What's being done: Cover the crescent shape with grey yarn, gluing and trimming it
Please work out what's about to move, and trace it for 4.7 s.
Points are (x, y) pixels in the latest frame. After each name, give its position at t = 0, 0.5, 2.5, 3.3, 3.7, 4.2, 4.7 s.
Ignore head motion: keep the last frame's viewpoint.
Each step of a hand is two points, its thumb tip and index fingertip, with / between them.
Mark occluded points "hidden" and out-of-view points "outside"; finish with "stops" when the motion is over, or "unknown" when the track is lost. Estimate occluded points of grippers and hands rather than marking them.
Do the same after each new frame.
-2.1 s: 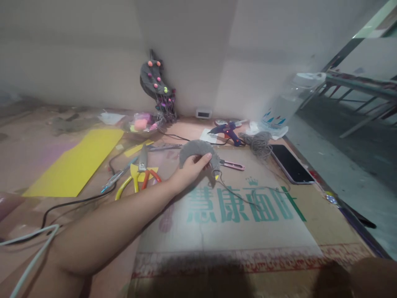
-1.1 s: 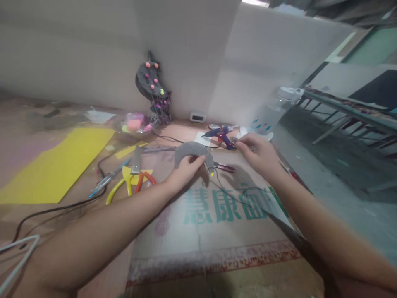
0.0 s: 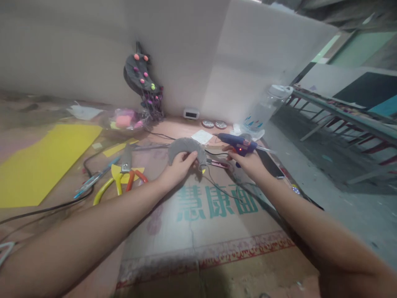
blue hot glue gun: (239, 144) (237, 171) (231, 175) stops
right hand: (229, 152)/(225, 151) (226, 178)/(226, 179) (219, 181)/(219, 174) (219, 179)/(220, 174) (220, 179)/(221, 174) (222, 177)/(224, 175) (222, 178)/(224, 177)

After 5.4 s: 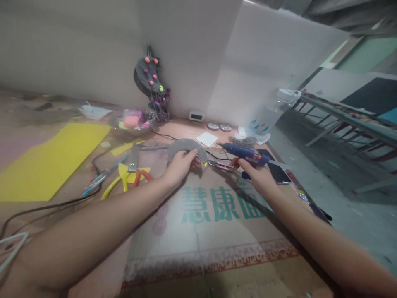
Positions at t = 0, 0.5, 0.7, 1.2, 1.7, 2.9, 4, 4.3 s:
grey yarn-wrapped crescent: (186, 145) (177, 142) (176, 142) (181, 141) (184, 141) (186, 139) (192, 142) (191, 141)
blue hot glue gun: (246, 154) (242, 162) (266, 170) (224, 130) (222, 133) stops
left hand: (197, 149)/(199, 161) (190, 144)/(192, 153) (189, 145)/(191, 153) (194, 146)/(195, 155) (196, 146)/(197, 156) (198, 147)/(197, 156) (202, 152)/(200, 161) (202, 152)/(199, 160)
right hand: (239, 158)/(236, 164) (242, 171)/(237, 172) (270, 176)/(254, 171) (221, 135)/(223, 138) unknown

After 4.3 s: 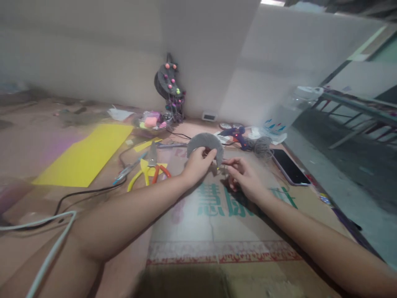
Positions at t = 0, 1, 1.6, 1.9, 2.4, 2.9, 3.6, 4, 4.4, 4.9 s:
left hand: (216, 150)/(213, 158) (218, 153)/(213, 163) (224, 157)/(215, 167) (222, 156)/(214, 166) (220, 154)/(213, 166) (222, 154)/(216, 164) (223, 153)/(216, 163) (222, 154)/(214, 166) stops
right hand: (228, 166)/(232, 165) (226, 167)/(223, 169) (228, 166)/(228, 171) (229, 164)/(225, 163) (223, 170)/(222, 173) (231, 160)/(225, 160) (231, 160)/(227, 159) (229, 161)/(225, 160) (224, 167)/(222, 166) (223, 167)/(223, 172)

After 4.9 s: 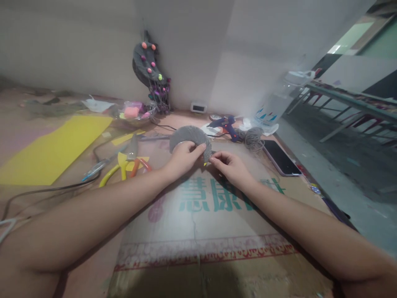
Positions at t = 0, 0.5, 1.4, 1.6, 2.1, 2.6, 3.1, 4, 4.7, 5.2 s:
right hand: (209, 159)/(210, 164) (214, 152)/(210, 157) (216, 150)/(212, 159) (216, 150)/(213, 159) (215, 151)/(214, 159) (214, 152)/(212, 156) (217, 151)/(211, 149) (215, 157)/(217, 160) (222, 153)/(217, 156) (214, 164)/(211, 163)

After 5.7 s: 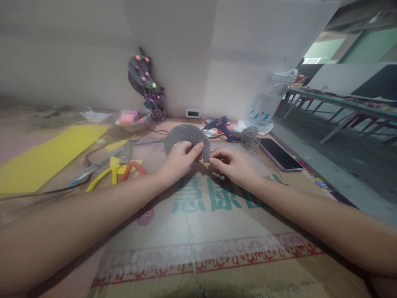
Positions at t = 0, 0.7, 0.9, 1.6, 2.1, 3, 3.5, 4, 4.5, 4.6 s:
grey yarn-wrapped crescent: (187, 132) (191, 135) (197, 135) (217, 136) (202, 123) (193, 122) (191, 126) (188, 129) (183, 127) (183, 126)
blue hot glue gun: (218, 124) (218, 124) (218, 124) (218, 124) (218, 124) (220, 124) (239, 126) (250, 150) (240, 152) (241, 151)
left hand: (204, 143)/(198, 159) (207, 149)/(200, 162) (207, 150)/(202, 159) (209, 153)/(205, 162) (202, 143)/(196, 147) (202, 144)/(199, 145) (199, 138)/(195, 146) (201, 140)/(195, 147) (197, 140)/(193, 145) (196, 140)/(192, 145)
right hand: (208, 160)/(210, 163) (211, 156)/(211, 161) (211, 157)/(212, 161) (215, 157)/(210, 157) (217, 154)/(214, 152) (219, 133)/(220, 129) (234, 137)/(232, 139) (233, 154)/(233, 156) (230, 158)/(232, 164) (230, 158)/(232, 165)

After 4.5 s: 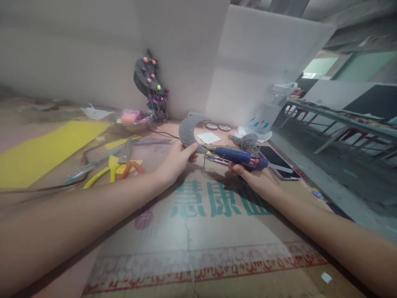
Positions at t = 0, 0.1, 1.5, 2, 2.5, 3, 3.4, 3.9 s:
blue hot glue gun: (242, 158) (243, 158) (239, 160) (240, 161) (239, 160) (243, 153) (249, 134) (220, 129)
right hand: (231, 164)/(232, 170) (231, 164)/(232, 171) (228, 165)/(232, 167) (227, 164)/(230, 167) (228, 164)/(230, 164) (233, 157)/(235, 170) (239, 137)/(237, 144) (218, 135)/(221, 135)

